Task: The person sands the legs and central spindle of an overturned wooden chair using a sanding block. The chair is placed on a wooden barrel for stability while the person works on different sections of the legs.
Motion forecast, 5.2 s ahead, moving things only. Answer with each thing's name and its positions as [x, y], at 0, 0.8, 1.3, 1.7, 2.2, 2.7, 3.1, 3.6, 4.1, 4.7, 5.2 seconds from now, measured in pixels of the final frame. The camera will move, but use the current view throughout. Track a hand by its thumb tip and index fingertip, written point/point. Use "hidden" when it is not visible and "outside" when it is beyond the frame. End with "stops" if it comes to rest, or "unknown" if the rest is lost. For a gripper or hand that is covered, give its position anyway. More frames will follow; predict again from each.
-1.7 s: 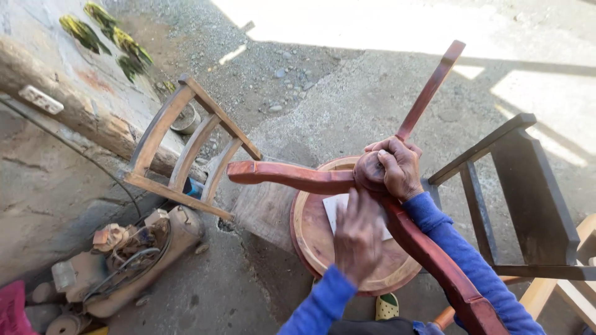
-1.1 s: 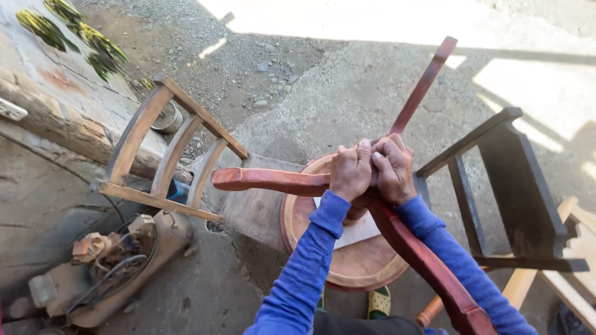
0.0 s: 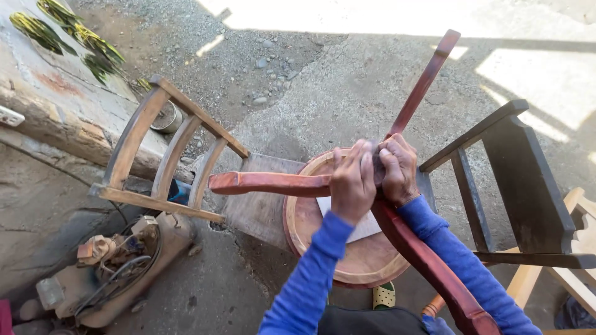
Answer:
dark folded sandpaper: [372, 154] [365, 149] [365, 174] [367, 173] [373, 149] [366, 161] [365, 170] [366, 167] [370, 146] [386, 204] [381, 163]
red three-legged wooden pedestal stool: [372, 181] [371, 176] [373, 182] [376, 182] [376, 180] [373, 182] [372, 182] [375, 181] [375, 177] [376, 209] [369, 179]
left hand: [366, 165]/[366, 155] [363, 163]/[364, 149] [369, 184]/[365, 164] [370, 186]/[367, 165] [371, 169]/[366, 152] [364, 173]/[368, 157] [366, 183]/[368, 164] [364, 180]/[365, 163] [368, 167]/[367, 150] [358, 189]/[376, 191] [385, 207]/[355, 149]
right hand: [385, 153]/[381, 155] [388, 148]/[378, 153] [389, 150]/[375, 154] [391, 150]/[375, 154] [392, 146]/[380, 154] [391, 147]/[378, 157] [394, 147]/[377, 154] [392, 149]/[379, 157] [393, 147]/[381, 154] [414, 181]/[380, 166] [373, 159]/[363, 139]

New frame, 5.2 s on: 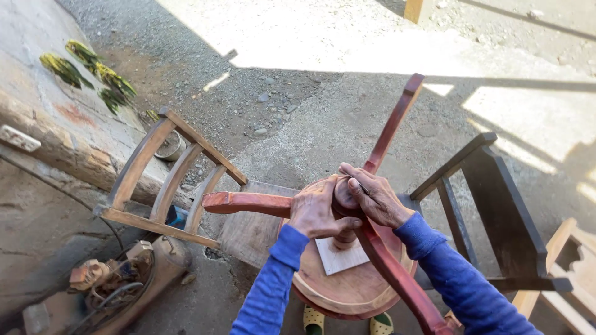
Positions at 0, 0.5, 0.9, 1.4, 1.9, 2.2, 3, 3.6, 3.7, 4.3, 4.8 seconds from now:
dark folded sandpaper: [359, 185] [369, 185] [385, 208] [385, 202] [378, 192] [382, 207] [381, 173] [372, 172] [370, 171] [366, 166] [371, 178]
left hand: [361, 226]/[336, 173] [367, 220]/[334, 177] [366, 219]/[337, 179] [368, 216]/[339, 180] [368, 217]/[340, 179] [365, 227]/[350, 181] [366, 221]/[340, 182] stops
right hand: [350, 181]/[343, 164] [368, 190]/[356, 170] [375, 197]/[366, 181] [375, 192]/[364, 179] [370, 185]/[358, 175] [382, 207]/[370, 194] [377, 171]/[368, 159] [370, 184]/[355, 176] [372, 181]/[357, 174] [367, 180]/[351, 172] [372, 186]/[357, 174]

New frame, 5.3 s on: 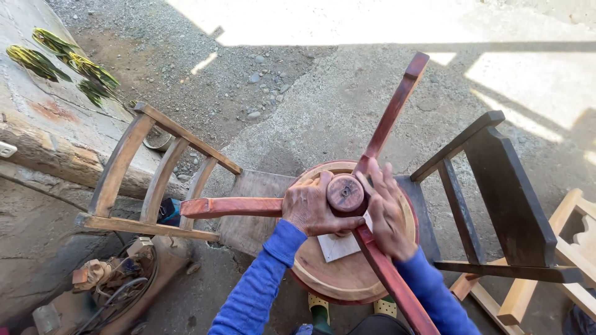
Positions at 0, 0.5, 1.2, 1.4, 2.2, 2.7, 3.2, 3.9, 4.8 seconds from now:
dark folded sandpaper: [369, 186] [370, 186] [361, 171] [380, 201] [379, 193] [380, 202] [395, 213] hidden [364, 219]
red three-legged wooden pedestal stool: [346, 198] [347, 200] [346, 200] [346, 199] [347, 202] [346, 200] [341, 203] [324, 209] [319, 199]
left hand: [363, 222]/[333, 181] [364, 223]/[331, 186] [364, 223]/[331, 188] [362, 224]/[333, 185] [366, 224]/[335, 181] [363, 223]/[334, 182] [357, 228]/[328, 185] [180, 263]/[173, 242] [228, 223]/[242, 190]
right hand: [372, 195]/[355, 176] [377, 194]/[363, 177] [366, 180]/[351, 167] [390, 208]/[374, 191] [378, 200]/[366, 181] [379, 203]/[369, 183] [399, 217]/[388, 208] [345, 195]/[362, 179] [355, 210]/[375, 205]

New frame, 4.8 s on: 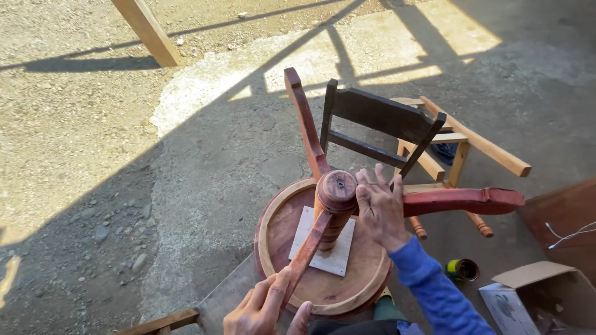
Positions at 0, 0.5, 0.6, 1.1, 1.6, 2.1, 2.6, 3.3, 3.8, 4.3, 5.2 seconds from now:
dark folded sandpaper: [366, 184] [367, 191] [365, 184] [365, 179] [368, 183] [367, 180] [366, 200] [353, 176] [359, 179] [364, 195] [258, 190]
red three-legged wooden pedestal stool: [335, 202] [329, 202] [330, 199] [329, 201] [331, 201] [334, 196] [333, 200] [335, 201] [337, 194] [346, 200] [310, 213]
left hand: [309, 302]/[285, 264] [297, 300]/[283, 269] [297, 302]/[285, 271] [286, 296]/[280, 275] [281, 292]/[277, 273] [281, 292]/[279, 272] [277, 289]/[275, 271] [277, 285]/[276, 269] [255, 271]/[249, 265] [267, 281]/[258, 271] [260, 201]/[262, 188]
right hand: [358, 184]/[358, 173] [358, 194]/[358, 176] [357, 188]/[359, 170] [355, 186]/[360, 168] [362, 196]/[370, 175] [367, 202]/[367, 177] [357, 212]/[362, 192] [345, 177]/[357, 155] [355, 187]/[355, 163] [363, 211]/[357, 186] [318, 173]/[316, 159]

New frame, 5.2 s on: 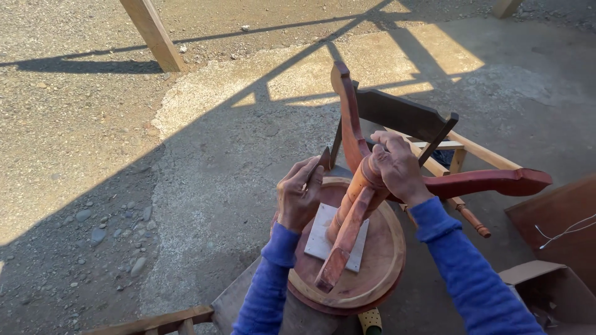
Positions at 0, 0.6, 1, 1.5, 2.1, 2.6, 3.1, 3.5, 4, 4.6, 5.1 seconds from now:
dark folded sandpaper: [323, 161] [352, 186] [346, 158] [344, 173] [354, 176] [350, 176] [353, 158] [353, 159] [353, 160] [357, 180] [400, 255]
red three-legged wooden pedestal stool: [367, 184] [371, 175] [373, 173] [374, 175] [375, 175] [374, 174] [376, 172] [375, 173] [374, 174] [374, 172] [379, 179]
left hand: [326, 171]/[326, 159] [359, 177]/[363, 168] [354, 155]/[355, 153] [354, 170]/[355, 170] [361, 178]/[360, 173] [357, 171]/[359, 172] [362, 158]/[361, 164] [364, 157]/[362, 160] [364, 154]/[364, 154] [365, 185]/[364, 187] [391, 250]/[382, 240]
right hand: [380, 146]/[373, 136] [388, 151]/[380, 148] [392, 153]/[380, 150] [393, 153]/[383, 149] [393, 153]/[382, 149] [393, 153]/[383, 149] [395, 152]/[384, 148] [393, 153]/[383, 149] [392, 153]/[385, 150] [392, 156]/[386, 154] [380, 153]/[372, 151]

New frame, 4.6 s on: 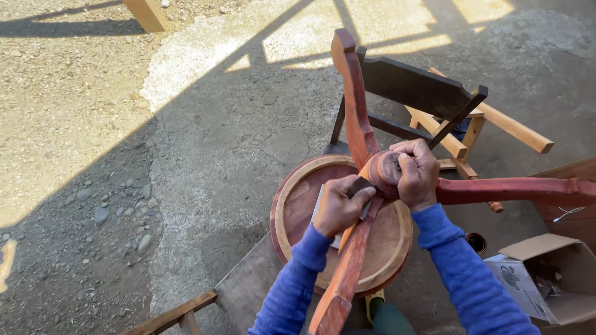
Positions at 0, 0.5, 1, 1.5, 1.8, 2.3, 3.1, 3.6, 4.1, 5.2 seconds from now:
dark folded sandpaper: [360, 188] [412, 314] [368, 183] [379, 187] [370, 173] [398, 197] [392, 190] [383, 184] [354, 160] [362, 166]
red three-legged wooden pedestal stool: [382, 177] [387, 184] [400, 188] [403, 187] [399, 183] [401, 185] [398, 182] [398, 177] [398, 179] [387, 172]
left hand: [370, 194]/[368, 197] [401, 308]/[389, 294] [371, 181]/[368, 186] [380, 184]/[377, 184] [375, 183]/[374, 183] [397, 190]/[393, 189] [390, 186]/[387, 184] [386, 183]/[383, 184] [365, 161]/[360, 163] [370, 161]/[371, 157]
right hand: [405, 158]/[397, 155] [389, 153]/[379, 150] [388, 163]/[385, 153] [390, 154]/[384, 150] [390, 157]/[385, 153] [394, 148]/[386, 150] [399, 139]/[383, 148] [406, 133]/[384, 149] [408, 137]/[385, 153] [416, 134]/[398, 145]

